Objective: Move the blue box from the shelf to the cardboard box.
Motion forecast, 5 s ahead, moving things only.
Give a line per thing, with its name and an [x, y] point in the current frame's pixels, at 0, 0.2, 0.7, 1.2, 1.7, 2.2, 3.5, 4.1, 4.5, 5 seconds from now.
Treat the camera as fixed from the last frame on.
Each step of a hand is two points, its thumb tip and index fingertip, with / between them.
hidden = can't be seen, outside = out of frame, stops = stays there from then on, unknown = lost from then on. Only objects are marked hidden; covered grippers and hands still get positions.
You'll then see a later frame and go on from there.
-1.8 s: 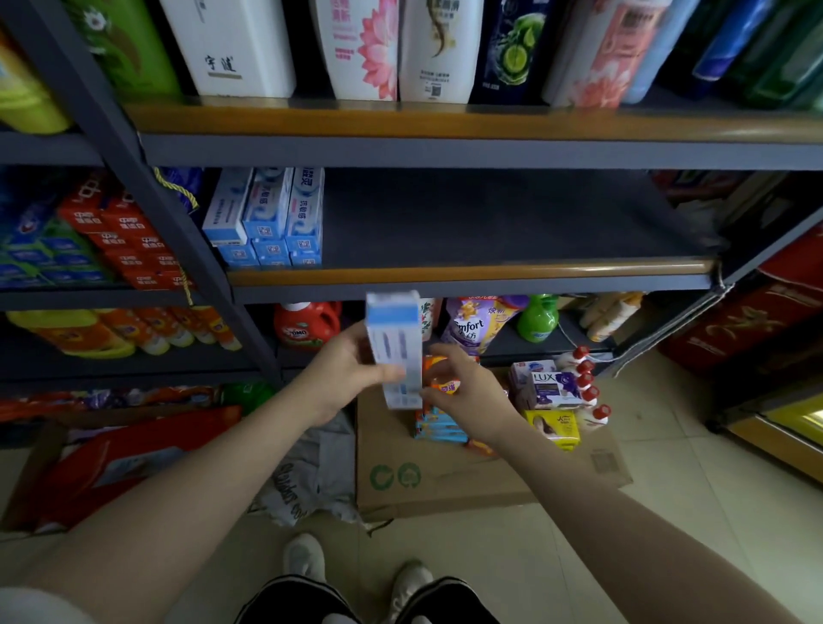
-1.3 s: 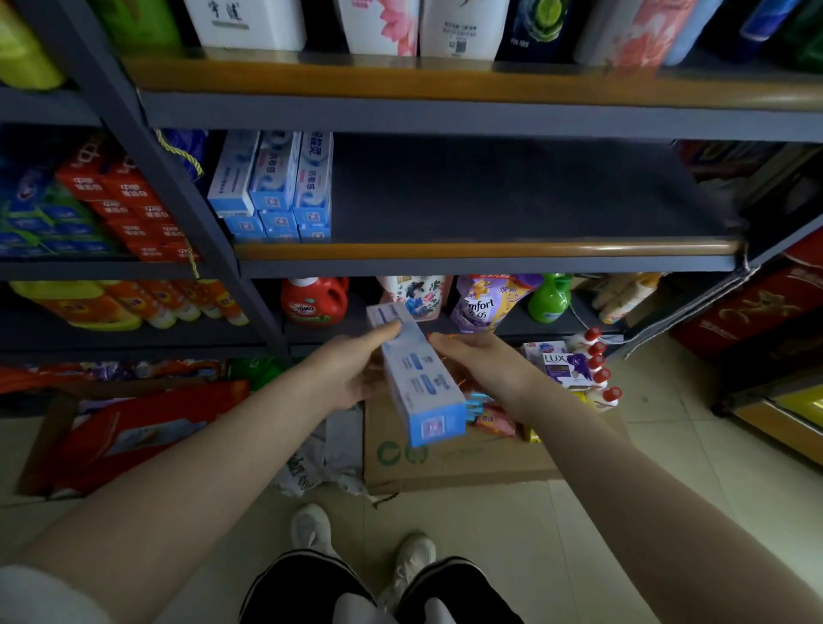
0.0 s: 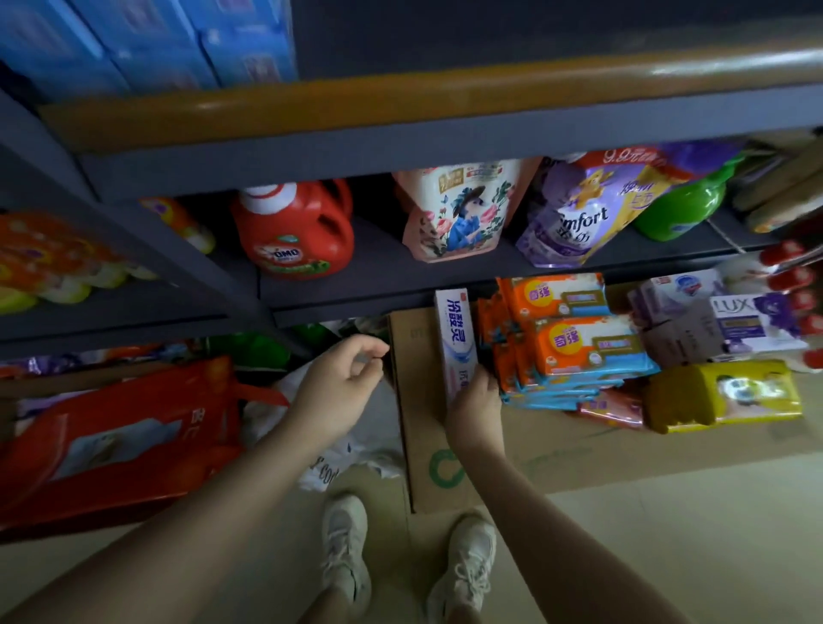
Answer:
blue and white toothpaste box: [457, 345] [416, 364] [416, 364] [416, 364] [416, 364] [416, 364] [416, 364] hidden hidden hidden
blue and white toothpaste box: [238, 13] [238, 13] [238, 13] [312, 15] [305, 126] [364, 221] [386, 424] [454, 352] [463, 355] [462, 381]
left hand: [381, 357]/[394, 348] [309, 320]/[326, 293] [87, 60]/outside [93, 34]/outside outside [344, 159]/[400, 192] [401, 325]/[381, 395] [464, 370]/[464, 377] [453, 381]/[448, 362] [251, 261]/[276, 220]
right hand: [465, 396]/[475, 361] [432, 313]/[410, 290] [238, 22]/outside outside [226, 159]/[252, 149] [372, 412]/[439, 242] [408, 420]/[388, 443] [449, 379]/[451, 375] [503, 394]/[490, 384] [430, 203]/[401, 194]

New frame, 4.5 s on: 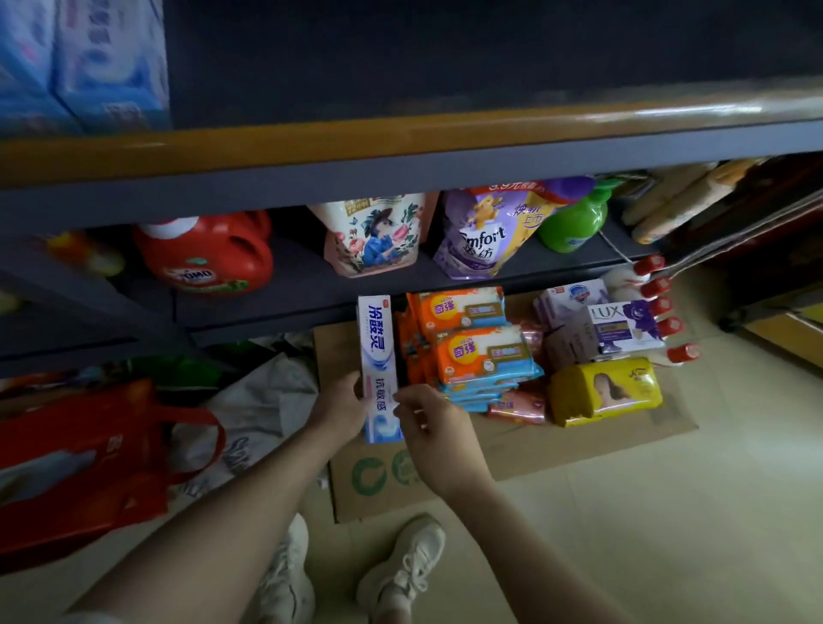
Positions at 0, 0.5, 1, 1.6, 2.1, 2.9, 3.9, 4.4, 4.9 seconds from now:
blue and white toothpaste box: [378, 368] [376, 392] [376, 392] [376, 392] [376, 392] [376, 392] [376, 392] hidden hidden
blue and white toothpaste box: [113, 58] [113, 58] [113, 58] outside [215, 304] [402, 420] [371, 371] [369, 349] [217, 463]
left hand: [371, 392]/[369, 374] [112, 304]/[147, 259] outside outside [171, 239]/[185, 232] [359, 493]/[392, 426] [328, 413]/[350, 380] [253, 367]/[270, 359] outside
right hand: [405, 405]/[395, 395] [285, 246]/[262, 236] [85, 115]/[87, 28] outside/[193, 34] [171, 481]/[236, 388] [456, 486]/[510, 403] [318, 438]/[369, 410] [373, 380]/[415, 357] outside

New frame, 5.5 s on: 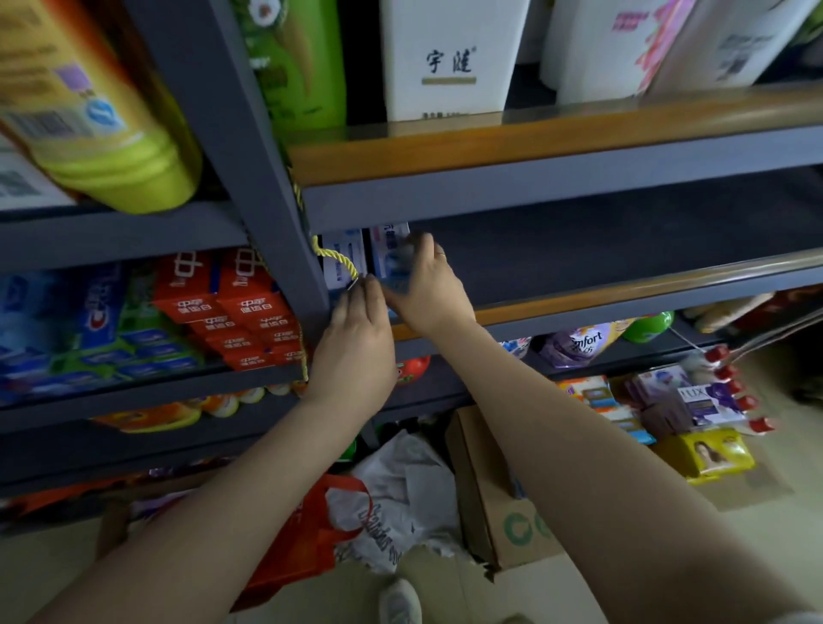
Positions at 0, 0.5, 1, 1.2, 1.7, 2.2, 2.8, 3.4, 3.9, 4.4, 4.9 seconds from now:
blue and white toothpaste box: [392, 255] [437, 309] [543, 413] [559, 454] outside outside outside outside outside outside outside
left hand: [369, 344]/[363, 276] [425, 292]/[434, 286] [562, 428]/[568, 390] [557, 477]/[560, 438] outside unknown
right hand: [372, 276]/[404, 246] [485, 398]/[485, 355] [584, 456]/[572, 435] [580, 498]/[566, 468] outside outside outside outside outside outside outside

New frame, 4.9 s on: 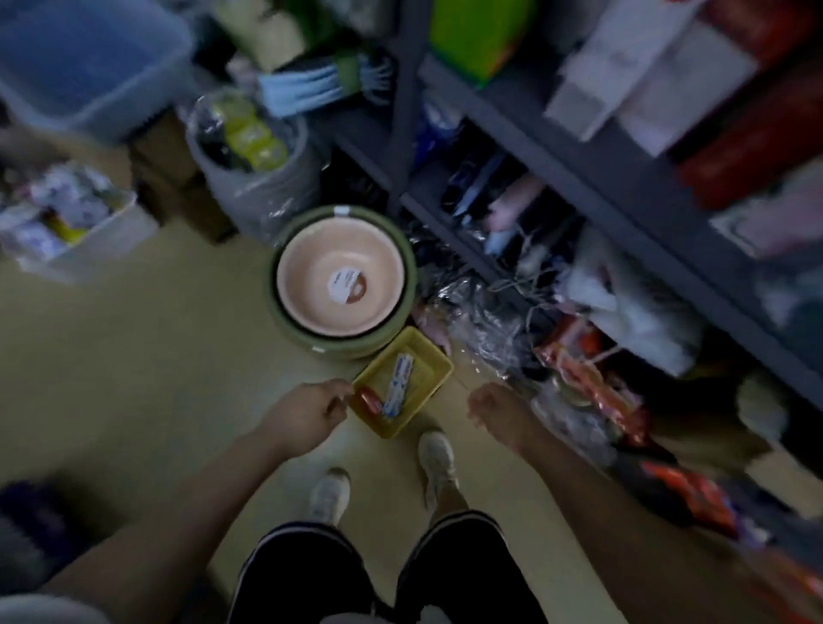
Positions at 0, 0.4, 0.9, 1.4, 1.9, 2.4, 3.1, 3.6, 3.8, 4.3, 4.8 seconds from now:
left hand: [351, 401]/[354, 394] [573, 495]/[585, 489] outside outside outside outside outside outside outside outside outside
right hand: [469, 403]/[467, 410] outside outside outside outside outside outside outside outside outside outside

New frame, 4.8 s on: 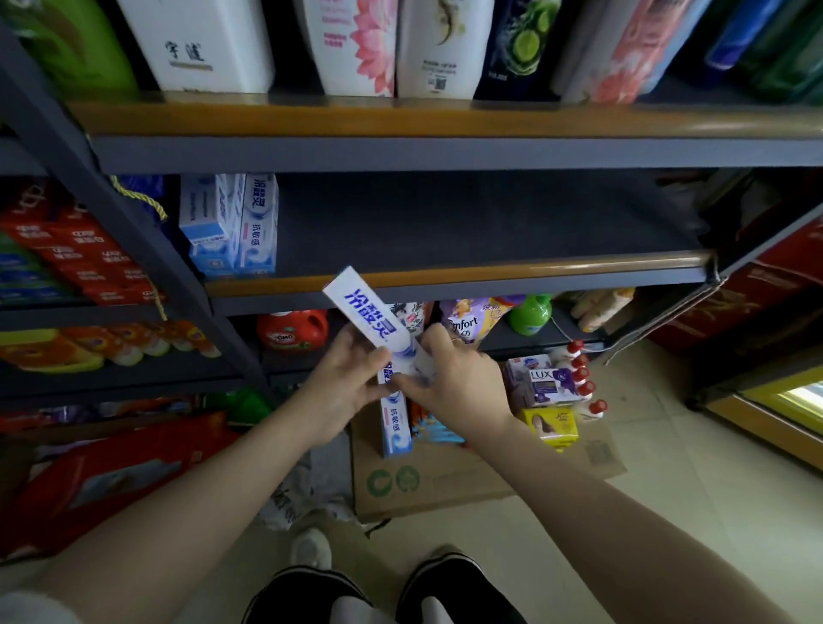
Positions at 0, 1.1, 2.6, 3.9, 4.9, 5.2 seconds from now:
blue and white toothpaste box: [379, 327] [397, 384] [385, 407] stops
blue and white toothpaste box: [202, 207] [202, 207] [212, 215] [331, 374] outside outside
left hand: [391, 348]/[387, 321] [388, 387]/[390, 374] [170, 320]/[165, 258] [332, 372]/[311, 333] outside unknown
right hand: [399, 380]/[432, 353] [382, 437]/[401, 412] [210, 253]/[228, 238] [337, 396]/[349, 346] outside outside

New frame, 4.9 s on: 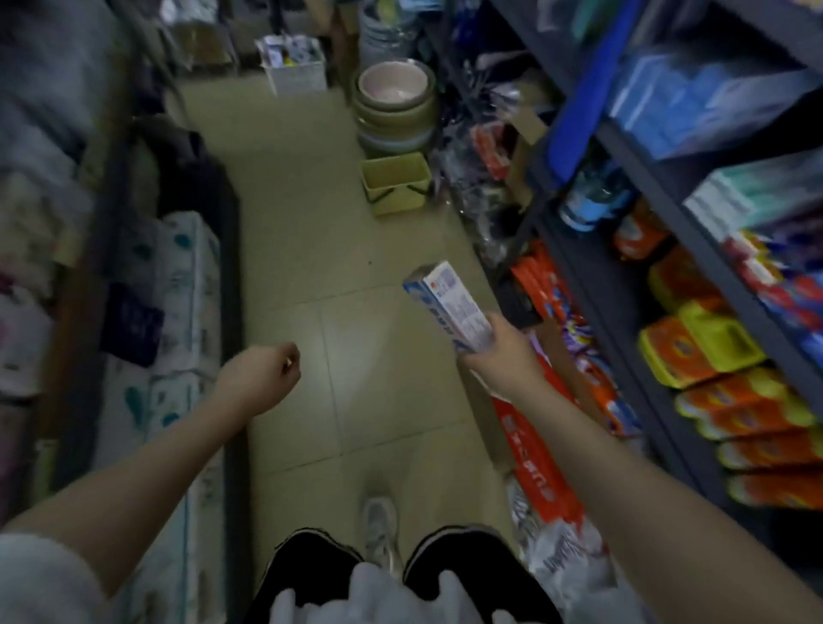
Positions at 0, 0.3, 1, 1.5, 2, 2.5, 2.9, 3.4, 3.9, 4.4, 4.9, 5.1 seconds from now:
blue and white toothpaste box: [453, 313] [462, 246] [375, 42] [402, 91] [408, 185] [396, 184] [396, 184] [396, 184] hidden hidden hidden hidden
left hand: [296, 361]/[295, 360] [331, 192]/[337, 191] [294, 78]/[296, 82] [333, 48]/[336, 49] [356, 158]/[359, 159] [354, 123]/[357, 126] [343, 43]/[347, 48] outside/[393, 2] [437, 107]/[448, 120] [567, 269]/[569, 283] outside outside
right hand: [456, 352]/[469, 324] [455, 258]/[468, 249] [380, 59]/[383, 49] [395, 96]/[397, 95] [397, 183]/[402, 191] [392, 134]/[389, 129] [392, 48]/[395, 59] [411, 64]/[415, 74] [389, 185]/[388, 195] [506, 336]/[500, 348] outside outside

